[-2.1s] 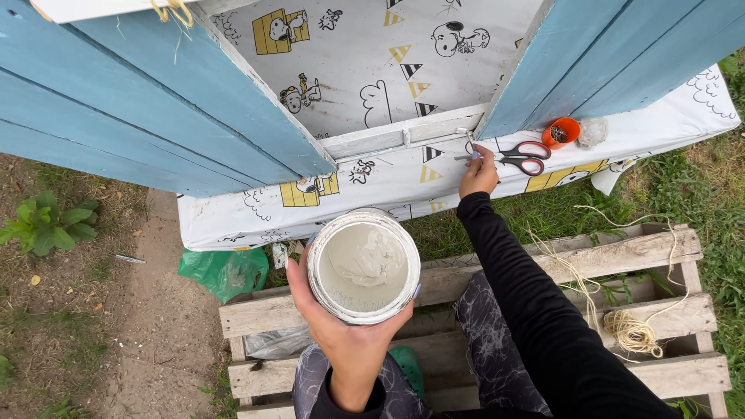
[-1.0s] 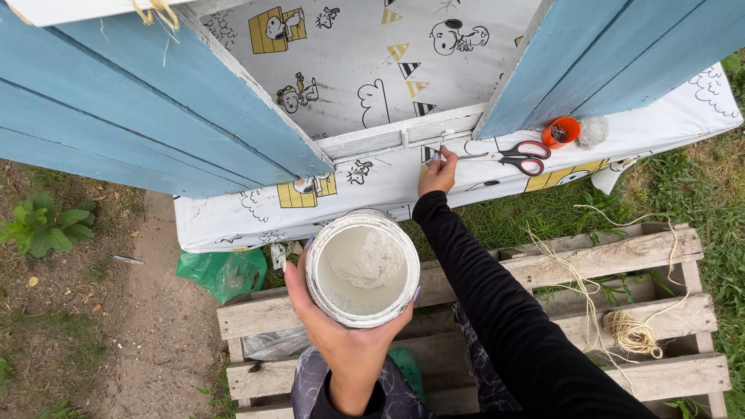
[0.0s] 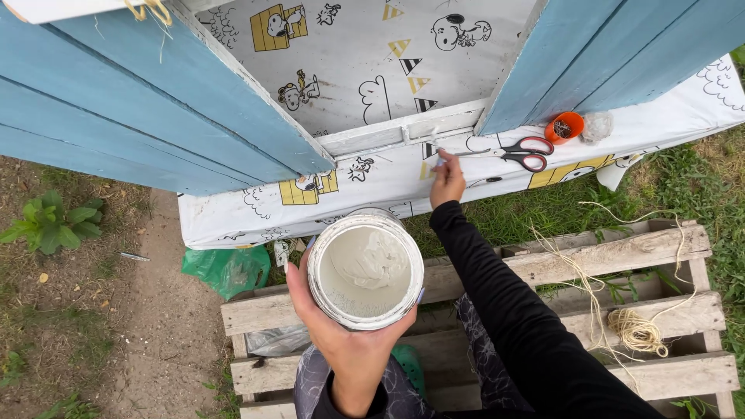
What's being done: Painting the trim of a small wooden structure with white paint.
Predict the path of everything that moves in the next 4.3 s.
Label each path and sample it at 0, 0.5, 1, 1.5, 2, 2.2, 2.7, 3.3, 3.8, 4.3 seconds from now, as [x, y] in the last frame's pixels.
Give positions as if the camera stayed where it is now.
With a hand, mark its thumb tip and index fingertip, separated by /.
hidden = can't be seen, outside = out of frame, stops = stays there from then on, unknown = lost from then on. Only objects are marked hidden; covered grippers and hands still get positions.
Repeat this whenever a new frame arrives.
open can of white paint: [364, 270] [365, 271] [347, 277] [320, 271] [315, 264] [309, 263] [310, 259] [345, 265] [347, 296] [342, 284]
small wooden-handled paintbrush: [439, 154] [434, 153] [480, 138] [406, 161] [355, 169] [411, 148] [394, 161] [530, 270] [386, 273] [389, 260]
left hand: [415, 294]/[287, 269] [414, 299]/[288, 271] [396, 300]/[264, 279] [377, 282]/[242, 283] [367, 278]/[240, 278] [362, 277]/[234, 274] [363, 272]/[238, 271] [394, 290]/[280, 289] [412, 315]/[309, 326] [401, 300]/[294, 301]
right hand: [444, 163]/[441, 152] [446, 164]/[443, 151] [478, 149]/[475, 138] [415, 172]/[413, 162] [370, 176]/[360, 164] [415, 158]/[409, 150] [399, 168]/[394, 153] [552, 283]/[561, 265] [388, 284]/[375, 279] [409, 265]/[401, 262]

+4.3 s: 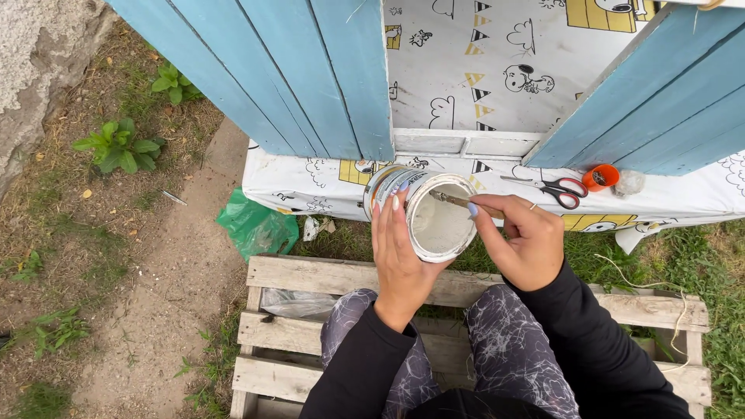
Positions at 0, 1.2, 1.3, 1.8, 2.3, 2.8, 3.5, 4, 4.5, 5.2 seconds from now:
open can of white paint: [424, 211] [400, 201] [401, 200] [388, 201] [376, 174] [361, 202] [342, 212] [341, 216] [340, 225] [334, 238]
small wooden-handled paintbrush: [463, 204] [450, 225] [450, 224] [430, 218] [461, 157] [427, 153] [420, 155] [425, 150] [467, 156] [452, 153]
left hand: [457, 246]/[396, 201] [426, 234]/[353, 182] [427, 234]/[352, 182] [414, 232]/[333, 179] [391, 210]/[329, 148] [380, 229]/[314, 182] [363, 236]/[294, 198] [363, 239]/[294, 203] [360, 247]/[296, 212] [357, 260]/[289, 227]
right hand: [479, 211]/[473, 207] [464, 236]/[462, 224] [460, 237]/[461, 227] [445, 224]/[440, 220] [468, 174]/[466, 164] [434, 157]/[433, 152] [428, 161]/[425, 155] [432, 156]/[428, 150] [459, 169]/[466, 158] [454, 165]/[448, 152]

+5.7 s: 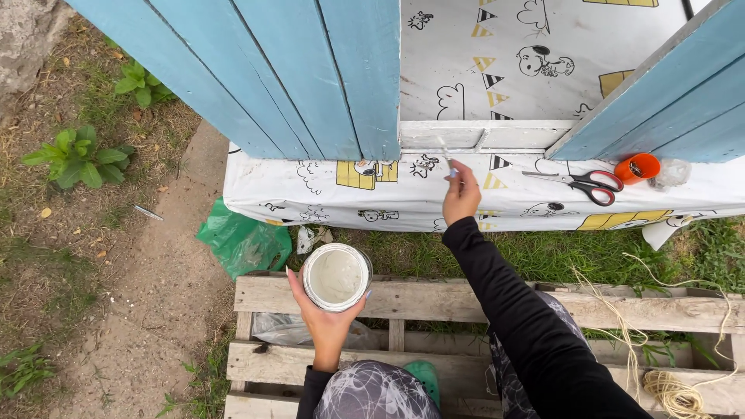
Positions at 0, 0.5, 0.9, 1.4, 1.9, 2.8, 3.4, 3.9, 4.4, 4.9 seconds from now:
open can of white paint: [336, 277] [345, 283] [345, 298] stops
small wooden-handled paintbrush: [449, 164] [420, 168] [428, 171] [464, 151] [471, 152] [484, 155] [450, 152] [450, 146] [437, 142] [467, 140]
left hand: [364, 296]/[286, 271] [370, 301]/[301, 278] [370, 312]/[306, 292] [369, 315]/[302, 295] [368, 318]/[298, 301] [368, 315]/[301, 296] [369, 314]/[304, 295] stops
right hand: [456, 175]/[452, 161] [433, 174]/[425, 161] [435, 176]/[429, 164] [475, 161]/[469, 151] [462, 168]/[468, 154] [487, 166]/[480, 164] [452, 161]/[456, 148] [454, 160]/[457, 144] [432, 155]/[441, 139] [475, 151]/[473, 142]

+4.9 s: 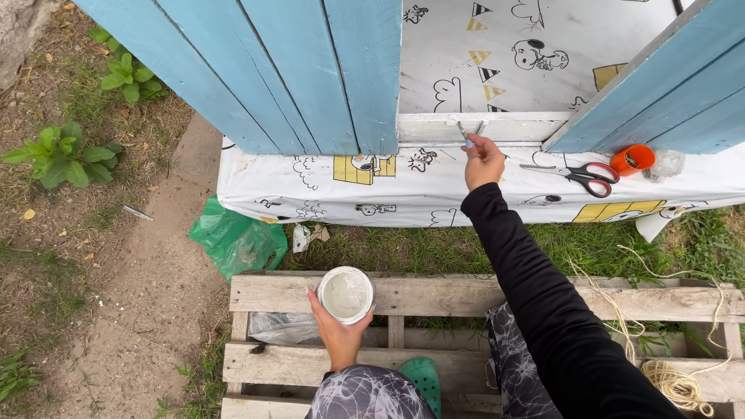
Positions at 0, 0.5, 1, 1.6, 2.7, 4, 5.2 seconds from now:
open can of white paint: [346, 294] [346, 295] [346, 295] [348, 290] [386, 248] [374, 250] [400, 230]
small wooden-handled paintbrush: [464, 135] [411, 143] [431, 142] [454, 148] [419, 258] [425, 253] [436, 244]
left hand: [372, 310]/[307, 291] [371, 309]/[308, 290] [372, 310]/[308, 289] [375, 307]/[310, 287] [410, 281]/[359, 242] [398, 276]/[322, 246] [421, 262]/[351, 211]
right hand: [473, 146]/[470, 137] [412, 157]/[413, 144] [438, 151]/[433, 142] [453, 160]/[457, 148] [437, 269]/[431, 262] [444, 260]/[443, 252] [449, 247]/[444, 244]

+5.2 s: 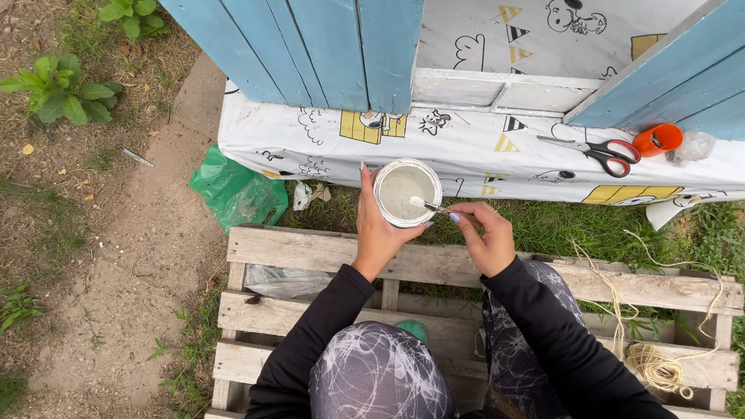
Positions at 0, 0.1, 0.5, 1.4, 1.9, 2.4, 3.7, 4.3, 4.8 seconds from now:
open can of white paint: [406, 192] [403, 192] [387, 211] [379, 229] stops
small wooden-handled paintbrush: [442, 211] [440, 212] [452, 137] [488, 130] [432, 116] [482, 117] [432, 111] [428, 107] [493, 121]
left hand: [425, 227]/[357, 168] [424, 227]/[353, 167] [411, 239]/[339, 190] [401, 252]/[338, 211] [400, 256]/[340, 217] stops
right hand: [456, 215]/[451, 211] [451, 219]/[448, 215] [459, 149]/[457, 139] [488, 142]/[490, 134] [434, 135]/[434, 128] [484, 128]/[485, 119] [439, 130]/[438, 117] [440, 126]/[432, 112] [492, 137]/[494, 124]

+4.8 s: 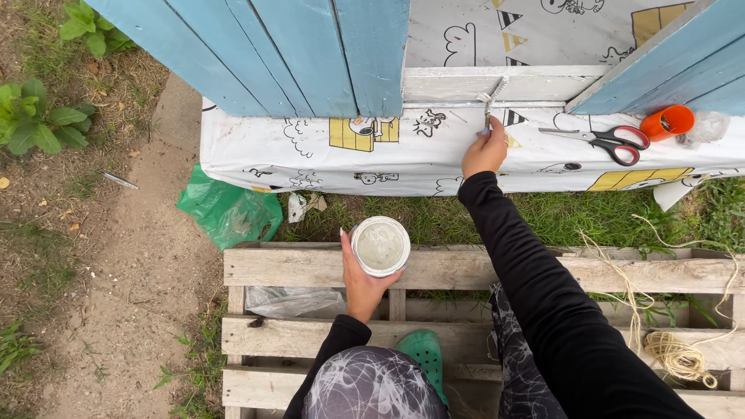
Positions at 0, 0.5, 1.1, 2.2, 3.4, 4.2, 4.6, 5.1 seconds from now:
small wooden-handled paintbrush: [487, 115] [457, 112] [422, 118] [420, 120] [493, 91] [481, 102] [472, 113] [465, 121]
right hand: [486, 132]/[488, 118] [448, 123]/[457, 111] [427, 130]/[429, 118] [430, 130]/[424, 117] [496, 102]/[484, 101] [482, 111]/[472, 109] [474, 123]/[462, 124] [465, 127]/[453, 124]

